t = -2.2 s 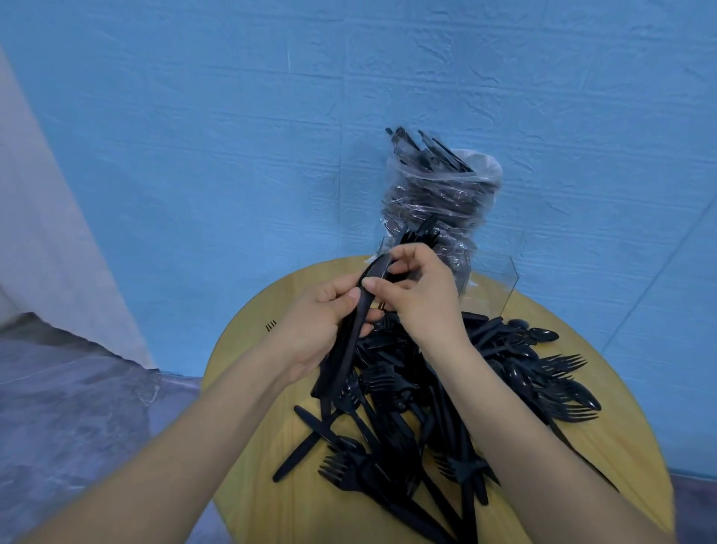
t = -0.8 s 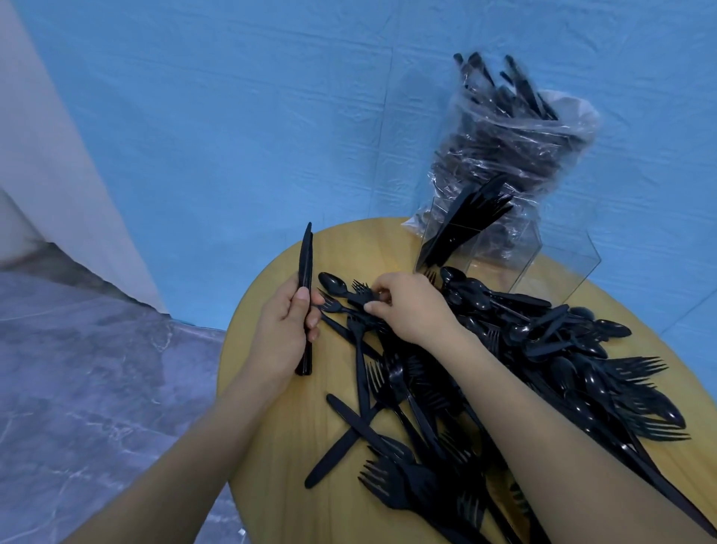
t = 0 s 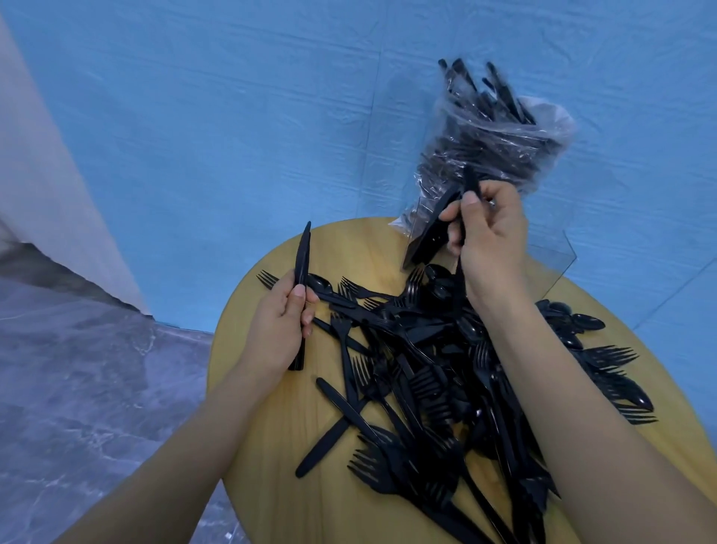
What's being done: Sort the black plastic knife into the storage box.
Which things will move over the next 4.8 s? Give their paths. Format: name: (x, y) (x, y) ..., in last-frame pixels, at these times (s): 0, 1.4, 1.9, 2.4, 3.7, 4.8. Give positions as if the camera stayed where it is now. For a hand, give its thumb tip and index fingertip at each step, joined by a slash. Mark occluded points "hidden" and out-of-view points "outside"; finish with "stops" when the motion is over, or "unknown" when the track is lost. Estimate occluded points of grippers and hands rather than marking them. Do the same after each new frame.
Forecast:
bunch of black plastic knives: (300, 296) (307, 298) (318, 288) (398, 307) (399, 334) (312, 336)
few black plastic knives: (466, 230) (462, 275) (439, 290) (430, 323) (456, 346) hidden
left hand: (299, 281)/(317, 298) (306, 284)/(326, 294) (318, 275)/(335, 291) (410, 298)/(438, 280) (409, 332)/(437, 314) (317, 315)/(338, 321)
right hand: (465, 195)/(464, 196) (441, 241)/(439, 247) (421, 250)/(432, 254) (422, 271)/(439, 283) (459, 293)/(447, 291) (358, 257)/(356, 238)

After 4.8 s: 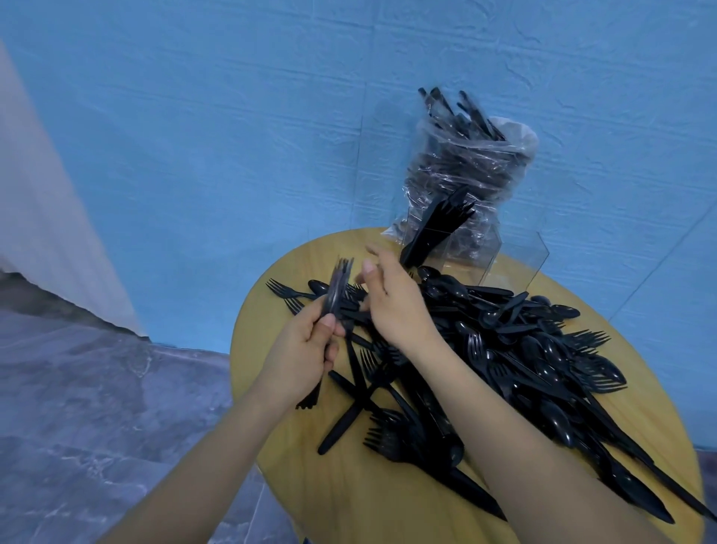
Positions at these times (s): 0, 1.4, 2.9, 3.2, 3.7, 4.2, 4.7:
bunch of black plastic knives: (326, 331) (293, 319) (333, 308) (376, 307) (447, 309) (470, 328) (486, 316)
pair of black plastic knives: hidden (351, 315) (367, 314) (395, 327) (487, 317) hidden hidden
left hand: (329, 313)/(349, 316) (294, 298)/(306, 311) (339, 286)/(357, 303) (389, 295)/(405, 278) (455, 304)/(471, 282) (474, 330)/(503, 343) (494, 310)/(509, 276)
right hand: (363, 260)/(359, 244) (386, 302)/(391, 304) (375, 274)/(387, 283) (404, 283)/(411, 290) (468, 276)/(480, 289) (514, 266)/(485, 294) (545, 242)/(463, 273)

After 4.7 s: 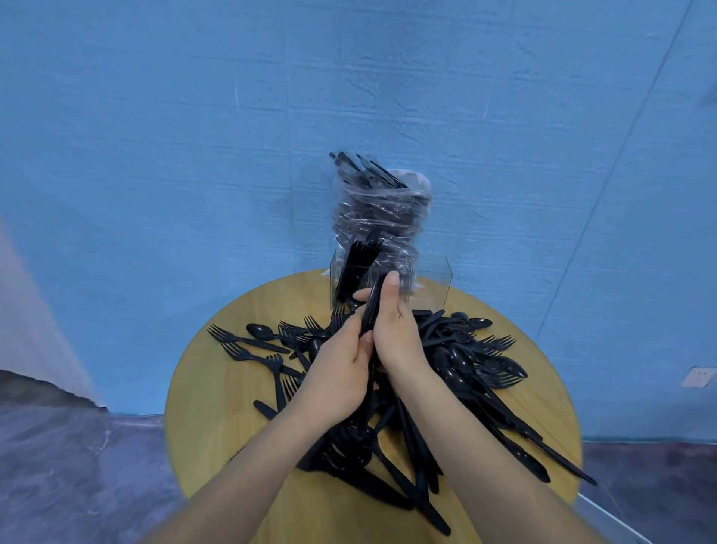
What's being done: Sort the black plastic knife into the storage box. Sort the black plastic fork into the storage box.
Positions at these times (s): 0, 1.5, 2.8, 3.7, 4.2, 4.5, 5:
bunch of black plastic knives: (367, 331) (385, 234) (340, 263) stops
left hand: (372, 325)/(385, 296) (333, 271)/(342, 263) (329, 322)/(329, 302) (294, 400)/(296, 377) (299, 402)/(301, 383) (300, 402)/(297, 377) (302, 400)/(298, 369)
right hand: (394, 267)/(347, 298) (402, 209)/(405, 214) (381, 290)/(376, 286) (354, 384)/(346, 361) (335, 399)/(326, 381) (335, 358)/(347, 339) (334, 348)/(344, 332)

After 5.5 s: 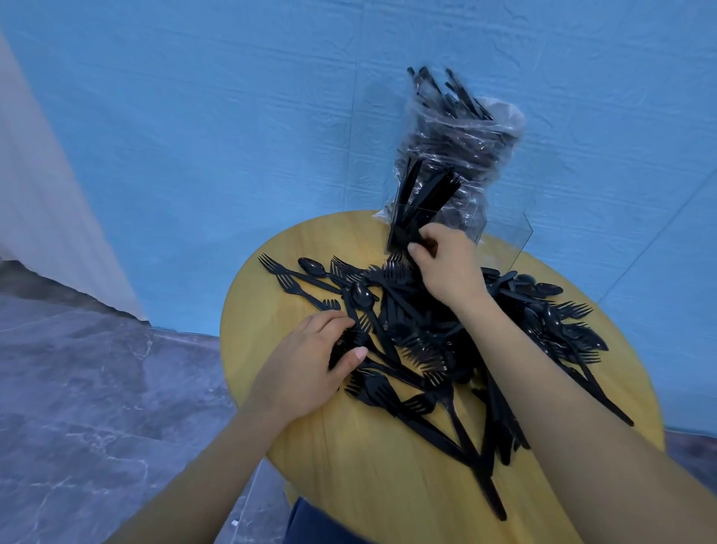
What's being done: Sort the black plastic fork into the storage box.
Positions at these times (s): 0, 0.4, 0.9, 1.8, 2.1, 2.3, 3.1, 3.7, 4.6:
small bunch of black plastic knives: (423, 264) (446, 243) (423, 303) (427, 320) (404, 321) (391, 316) (319, 299) (321, 303) (323, 304)
left hand: (365, 346)/(357, 312) (363, 343)/(355, 312) (428, 313)/(427, 284) (422, 339)/(439, 302) (405, 328)/(408, 290) (390, 321)/(415, 301) (327, 288)/(336, 262) (327, 290)/(331, 266) (331, 292)/(343, 271)
right hand: (412, 239)/(411, 249) (452, 208)/(446, 219) (438, 269)/(432, 277) (456, 269)/(439, 296) (408, 271)/(418, 268) (390, 265)/(403, 273) (411, 302)/(410, 305) (383, 311)/(386, 303) (377, 311)/(376, 294)

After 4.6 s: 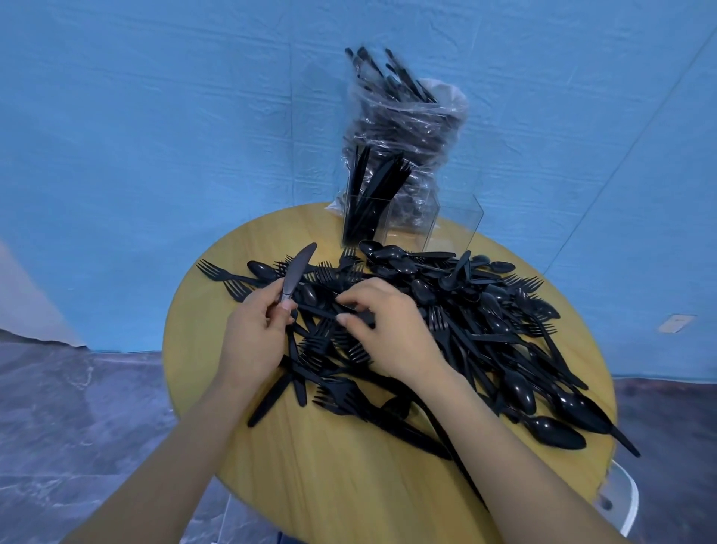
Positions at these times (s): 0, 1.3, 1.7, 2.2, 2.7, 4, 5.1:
small bunch of black plastic knives: (279, 311) (286, 313) (283, 312) (281, 307) (320, 319) (369, 342) (280, 325)
black plastic knife: hidden (378, 318) (364, 312) (396, 241) (345, 294) hidden hidden
pile of black plastic cutlery: (414, 334) (412, 338) (414, 336) (414, 336) (414, 336) (405, 334) (400, 324)
left hand: (286, 296)/(297, 272) (289, 300)/(302, 281) (289, 299)/(301, 284) (287, 297)/(291, 272) (331, 305)/(336, 271) (371, 335)/(380, 298) (279, 304)/(294, 275)
right hand: (338, 311)/(335, 293) (386, 346)/(404, 311) (366, 317)/(360, 303) (385, 222)/(385, 221) (338, 265)/(338, 279) (505, 364)/(526, 343) (365, 334)/(403, 284)

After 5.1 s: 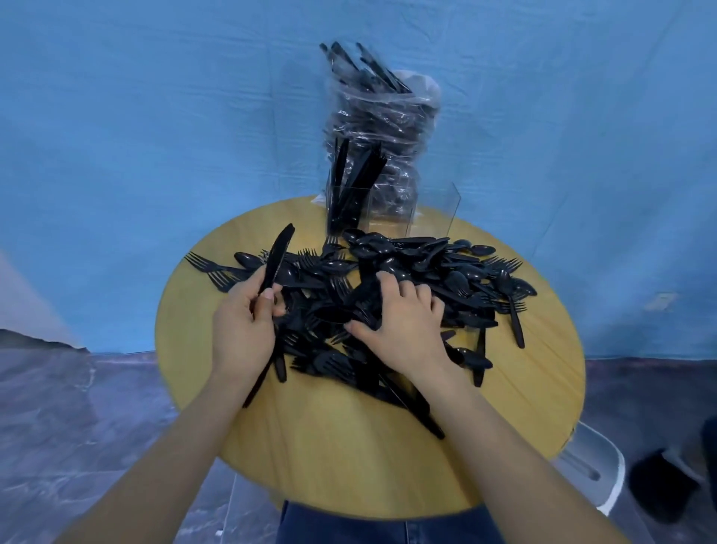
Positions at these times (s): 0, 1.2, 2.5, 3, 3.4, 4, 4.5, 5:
right hand: (347, 314)/(381, 267) (407, 299)/(394, 275) (368, 270)/(368, 256) (359, 266)/(357, 264) (375, 278)/(369, 289) (349, 255)/(316, 242) (314, 248)/(314, 251) (363, 257)/(370, 244)

